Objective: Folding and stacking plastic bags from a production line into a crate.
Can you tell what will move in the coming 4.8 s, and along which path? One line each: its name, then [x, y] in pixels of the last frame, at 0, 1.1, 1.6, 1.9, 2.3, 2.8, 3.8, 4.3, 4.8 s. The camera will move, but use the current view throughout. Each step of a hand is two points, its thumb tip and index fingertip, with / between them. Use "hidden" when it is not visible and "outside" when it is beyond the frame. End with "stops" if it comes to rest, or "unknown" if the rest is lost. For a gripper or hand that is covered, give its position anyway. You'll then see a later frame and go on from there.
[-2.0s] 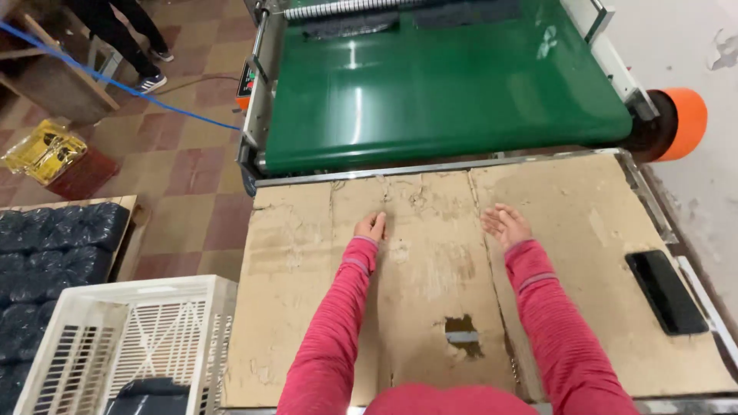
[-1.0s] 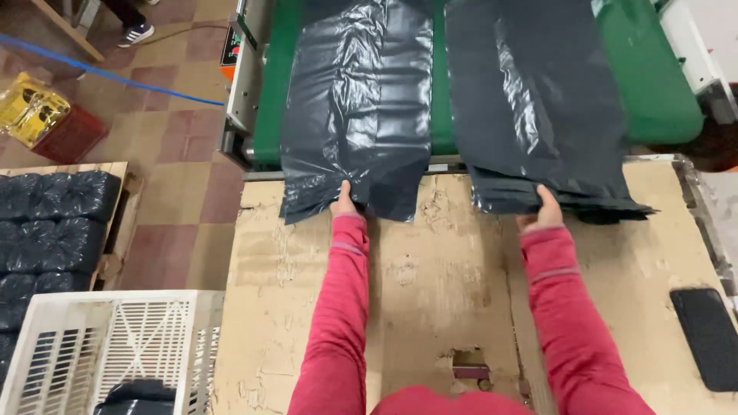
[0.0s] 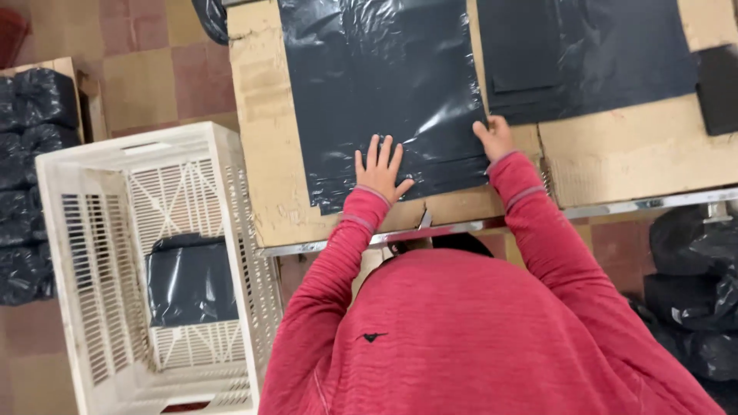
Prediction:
stack of black plastic bags: [386, 86] [397, 90] [422, 64] [382, 76] [384, 41] [400, 14] [399, 137] [410, 155] [454, 124]
stack of black plastic bags: [582, 52] [582, 52] [582, 52] [582, 52] [582, 52] [582, 52] [582, 52] [582, 52] [524, 33]
left hand: [413, 182]/[401, 145] [414, 212]/[401, 172] [303, 327]/[304, 314] [231, 14]/[239, 30] [297, 65]/[288, 72] [314, 45]/[361, 63] [368, 217]/[363, 214] [351, 154]/[344, 159] [460, 119]/[452, 92]
right hand: [473, 120]/[482, 115] [468, 116]/[463, 100] [589, 188]/[568, 180] [503, 24]/[489, 14] outside [439, 11]/outside [383, 214]/[369, 188] [445, 173]/[436, 198] [620, 35]/[640, 27]

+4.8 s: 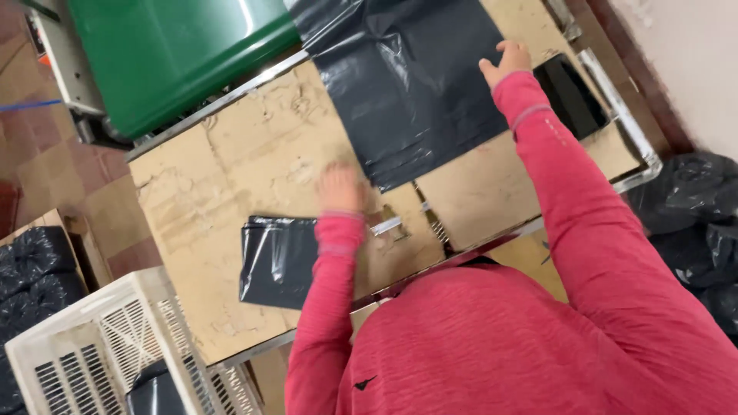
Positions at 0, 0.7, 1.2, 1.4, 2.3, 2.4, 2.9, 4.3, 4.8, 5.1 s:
stack of black plastic bags: [404, 81] [417, 67] [403, 60] [418, 66] [406, 74] [409, 77] [400, 68] [466, 186] [471, 190] [449, 103]
left hand: [364, 184]/[346, 165] [442, 146]/[445, 145] [400, 159]/[389, 140] [360, 180]/[353, 156] [348, 108]/[326, 69] [347, 71]/[349, 37] outside/[320, 1] [462, 241]/[482, 225] [408, 298]/[413, 282] [300, 165]/[346, 144]
right hand: [483, 60]/[498, 47] [480, 21]/[493, 22] [456, 16]/outside [508, 25]/[485, 8] [487, 19]/outside outside [442, 124]/[450, 120] [604, 237]/[612, 194] [700, 221]/[687, 209] outside

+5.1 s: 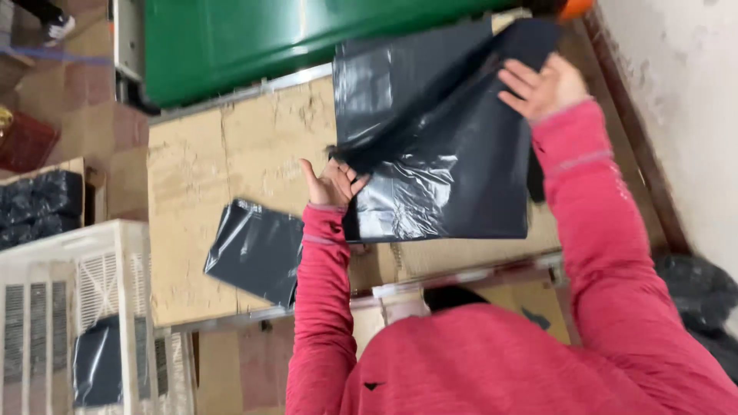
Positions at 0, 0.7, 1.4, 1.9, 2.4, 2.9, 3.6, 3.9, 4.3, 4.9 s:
stack of black plastic bags: [256, 251] [256, 251] [256, 251] [256, 251] [256, 251] [256, 251] [274, 260] [284, 264] hidden hidden
stack of black plastic bags: [438, 144] [427, 121] [441, 163] [449, 171] [495, 191] [488, 207] [307, 244] [269, 247] outside [97, 373]
left hand: [299, 161]/[343, 154] [456, 161]/[445, 126] [346, 134]/[357, 142] [419, 251]/[413, 244] [453, 170]/[441, 177] [458, 216]/[446, 210] [296, 224]/[276, 216] [269, 257]/[252, 244] outside [109, 383]/[78, 390]
right hand: [551, 54]/[544, 72] [472, 64]/[507, 44] [513, 172]/[511, 179] [424, 247]/[416, 219] [531, 231]/[510, 230] [504, 233]/[509, 214] [353, 258]/[364, 240] [311, 241]/[307, 217] [105, 365]/[102, 354] [148, 300]/[143, 296]

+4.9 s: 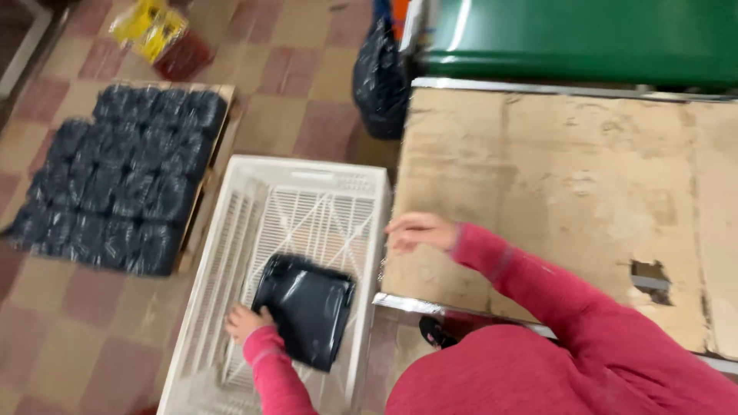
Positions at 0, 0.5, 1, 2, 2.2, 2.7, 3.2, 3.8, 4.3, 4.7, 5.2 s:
stack of black plastic bags: hidden hidden hidden hidden hidden hidden hidden [516, 50] [534, 55] [542, 74] [525, 106]
stack of black plastic bags: hidden hidden hidden hidden hidden hidden hidden [708, 79] [729, 149] stops
left hand: [265, 307]/[234, 304] [504, 200]/[501, 189] [567, 213]/[562, 195] [560, 218]/[559, 197] [568, 184]/[562, 177] [521, 109]/[515, 113] [509, 101]/[507, 108] [510, 87]/[504, 95] [550, 136]/[535, 104] [569, 172]/[557, 166] [512, 150]/[510, 146]
right hand: [399, 235]/[387, 229] [646, 201]/[647, 195] [667, 216]/[676, 203] [672, 209]/[678, 197] [683, 178]/[688, 170] [714, 118]/[697, 120] [722, 119]/[697, 121] [692, 111]/[691, 128] [722, 225]/[664, 238] [634, 67]/[606, 86] [631, 99]/[581, 109]

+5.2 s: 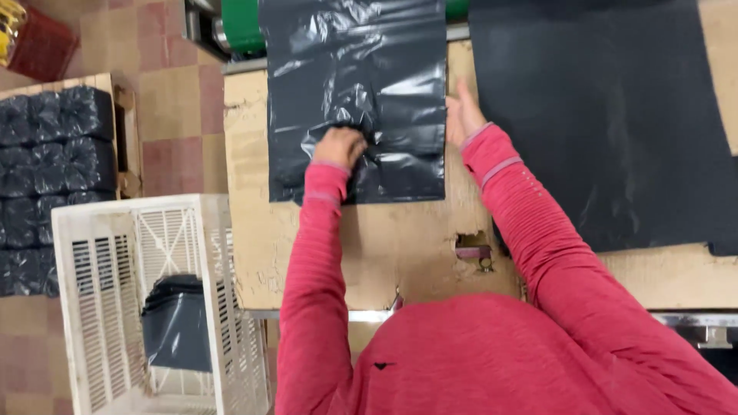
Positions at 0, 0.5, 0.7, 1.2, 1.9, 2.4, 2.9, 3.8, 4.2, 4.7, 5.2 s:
stack of black plastic bags: [357, 98] [364, 109] [360, 108] [380, 193] [378, 128] [379, 121] [400, 174] [382, 197] [375, 219] [363, 235] [333, 261]
stack of black plastic bags: [600, 121] [600, 121] [600, 121] [600, 121] [600, 121] [600, 121] [600, 121] [600, 121] [600, 121] [600, 121] [665, 181]
left hand: [363, 145]/[362, 140] [371, 191]/[374, 177] [404, 218]/[375, 176] [250, 332]/[268, 308] [307, 138]/[296, 141] [390, 134]/[382, 117] [272, 138]/[332, 139] [351, 262]/[324, 214] [364, 294]/[357, 288] [316, 244]/[308, 244] [557, 242]/[540, 196]
right hand: [461, 77]/[419, 92] [427, 109]/[442, 105] [417, 121]/[432, 75] [515, 242]/[474, 235] [440, 72]/[450, 72] [422, 53]/[447, 49] [456, 166]/[463, 154] [418, 188]/[424, 154] [370, 286]/[363, 270] [439, 251]/[433, 246] [653, 135]/[715, 115]

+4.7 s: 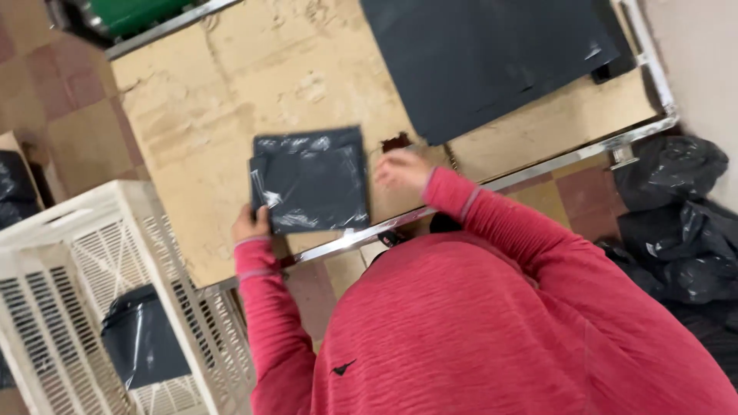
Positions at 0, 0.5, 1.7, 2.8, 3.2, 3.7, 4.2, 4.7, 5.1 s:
stack of black plastic bags: [309, 180] [289, 194] stops
stack of black plastic bags: [490, 58] [469, 16] [526, 65] [423, 29] [432, 20] [453, 88] [451, 89] [474, 81] [516, 89]
left hand: [266, 204]/[258, 207] [479, 110]/[451, 73] [451, 264]/[440, 242] [333, 19]/[304, 22] [405, 28]/[404, 37] [311, 66]/[341, 69] [368, 109]/[350, 99] [488, 172]/[464, 171] [460, 50]/[469, 94]
right hand: [382, 163]/[376, 163] outside [673, 102]/[644, 98] outside outside [527, 53]/[534, 55] [550, 96]/[534, 77] [467, 180]/[460, 145] [541, 127]/[537, 134]

